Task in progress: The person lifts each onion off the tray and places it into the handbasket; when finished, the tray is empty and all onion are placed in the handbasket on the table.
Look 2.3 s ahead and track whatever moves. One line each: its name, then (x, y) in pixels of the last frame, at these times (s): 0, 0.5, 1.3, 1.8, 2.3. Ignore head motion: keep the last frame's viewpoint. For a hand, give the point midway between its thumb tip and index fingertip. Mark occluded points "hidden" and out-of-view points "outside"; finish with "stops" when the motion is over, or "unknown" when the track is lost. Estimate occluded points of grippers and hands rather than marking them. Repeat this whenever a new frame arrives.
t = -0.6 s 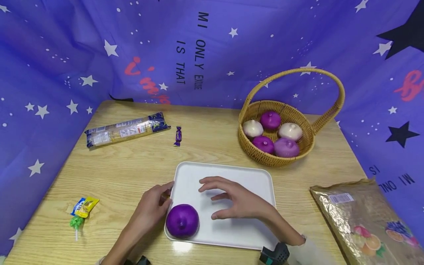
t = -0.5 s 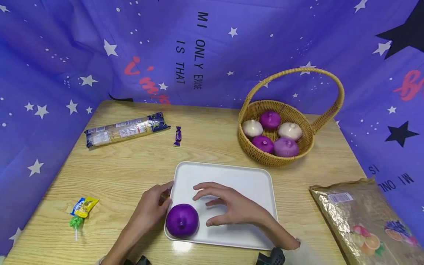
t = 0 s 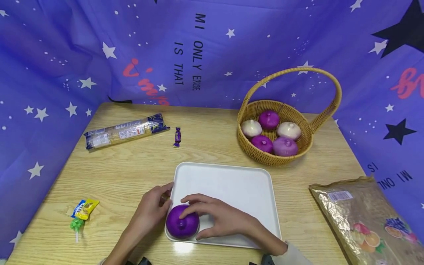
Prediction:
dark purple onion: (183, 222) (183, 218) (221, 167) (251, 137) (272, 122)
right hand: (197, 225) (197, 218) (235, 169) (264, 138) (283, 122)

